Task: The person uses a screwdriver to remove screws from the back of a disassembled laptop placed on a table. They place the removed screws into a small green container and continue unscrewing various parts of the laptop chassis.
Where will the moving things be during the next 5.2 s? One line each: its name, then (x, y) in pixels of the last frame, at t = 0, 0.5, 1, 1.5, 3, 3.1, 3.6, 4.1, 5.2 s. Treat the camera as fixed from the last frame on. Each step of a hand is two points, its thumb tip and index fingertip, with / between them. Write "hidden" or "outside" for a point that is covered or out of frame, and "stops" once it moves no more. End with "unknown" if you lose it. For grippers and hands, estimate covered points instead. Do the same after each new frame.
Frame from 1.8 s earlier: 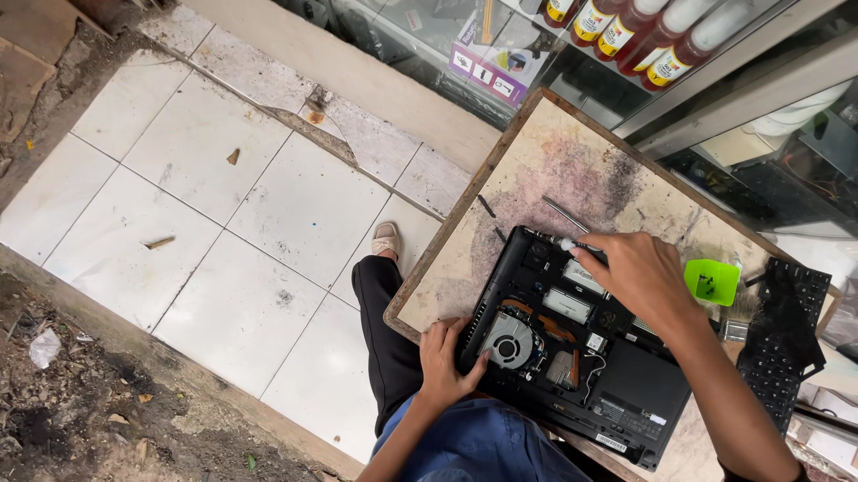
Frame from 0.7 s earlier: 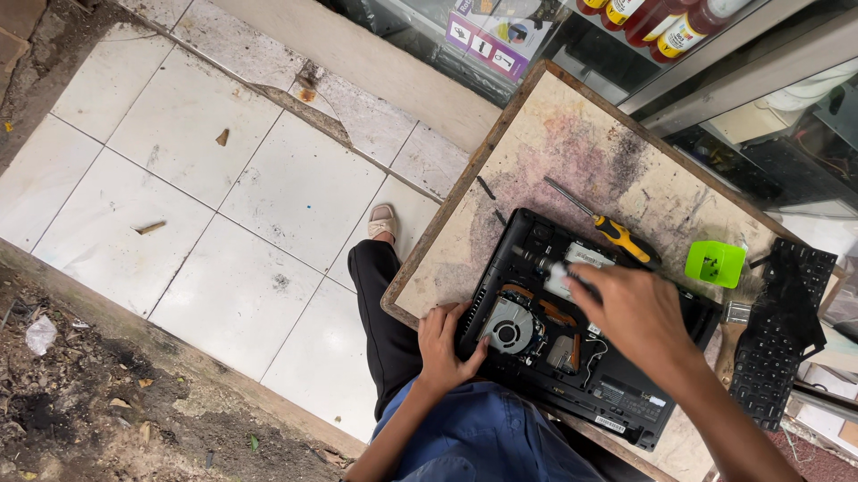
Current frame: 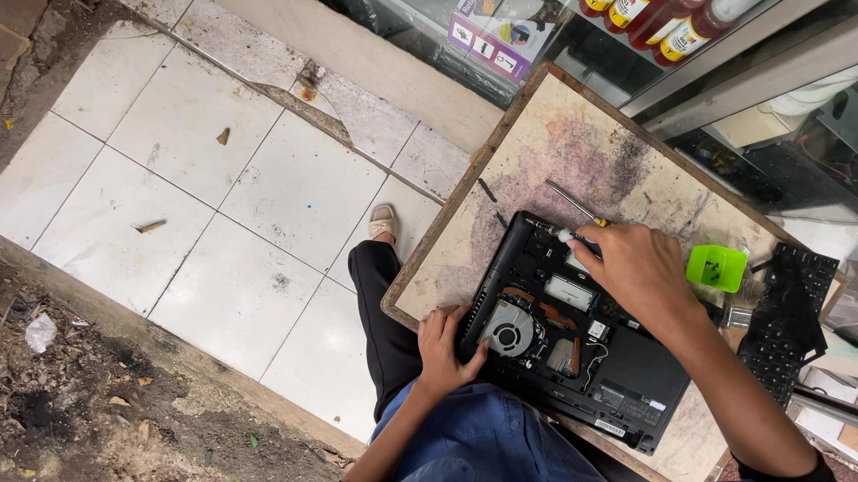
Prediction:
left hand: (488, 341)/(472, 308) (487, 338)/(472, 306) (524, 238)/(510, 217) (526, 230)/(517, 207) stops
right hand: (580, 242)/(584, 241) (551, 212)/(564, 220) (543, 206)/(555, 218) (539, 224)/(563, 222) (545, 237)/(536, 203) (535, 248)/(548, 211) (555, 227)/(545, 211) (564, 216)/(547, 200) (576, 227)/(552, 197)

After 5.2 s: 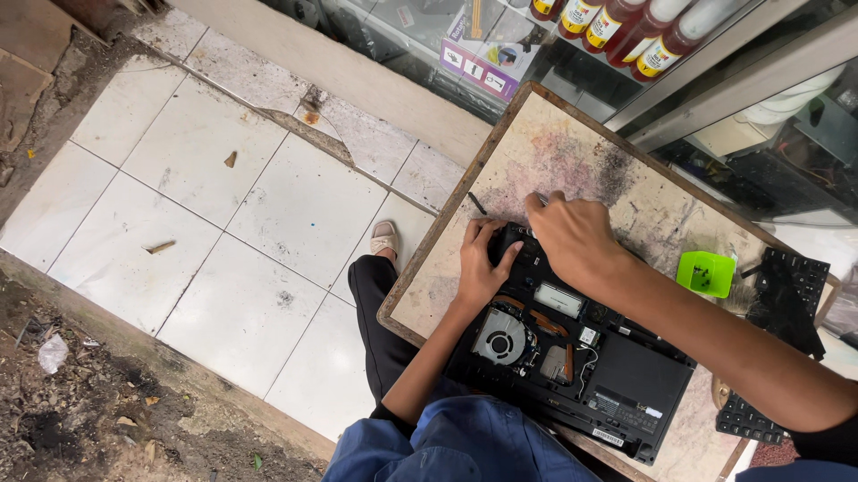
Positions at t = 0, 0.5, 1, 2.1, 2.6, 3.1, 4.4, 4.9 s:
black and silver screwdriver: hidden (560, 236) (554, 240) (560, 240) (558, 238) (552, 240) (615, 296) (593, 334)
left hand: (519, 239)/(506, 222) (521, 241)/(507, 224) (521, 240)/(507, 224) (521, 242)/(507, 224) (521, 241)/(506, 224) (521, 241)/(507, 223) (491, 257)/(504, 252) (521, 287)/(534, 286)
right hand: (563, 237)/(539, 208) (567, 249)/(567, 233) (559, 244)/(562, 237) (566, 248)/(575, 240) (562, 246)/(572, 240) (556, 245)/(571, 252) (609, 302)/(618, 294) (596, 348)/(608, 347)

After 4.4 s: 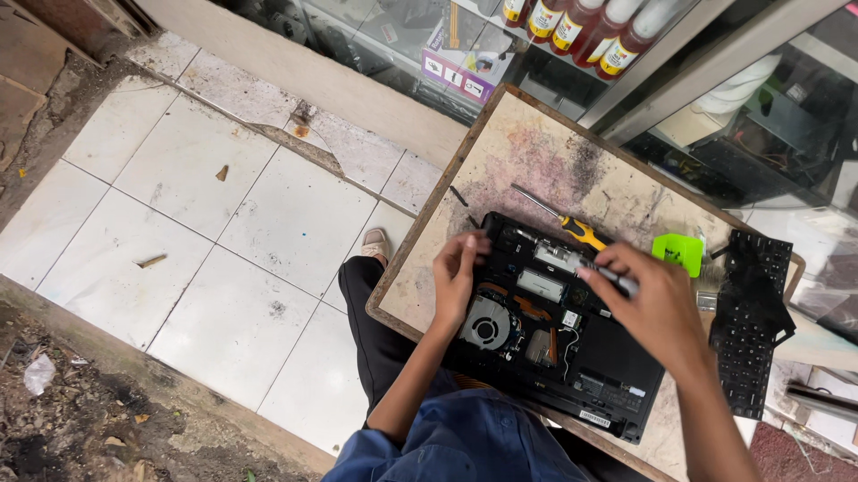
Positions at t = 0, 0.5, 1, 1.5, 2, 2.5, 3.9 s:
black and silver screwdriver: (590, 268) (572, 308) (567, 323) (549, 340) (551, 354) (546, 367) (474, 342)
left hand: (474, 240)/(487, 236) (504, 270)/(517, 269) (506, 281)/(513, 288) (509, 290)/(512, 293) (488, 344)/(463, 294) (465, 357)/(443, 303) (427, 329)/(392, 323)
right hand: (584, 273)/(592, 266) (576, 320)/(587, 319) (570, 341)/(582, 336) (548, 356)/(563, 350) (550, 365)/(563, 362) (544, 377)/(553, 371) (479, 354)/(484, 342)

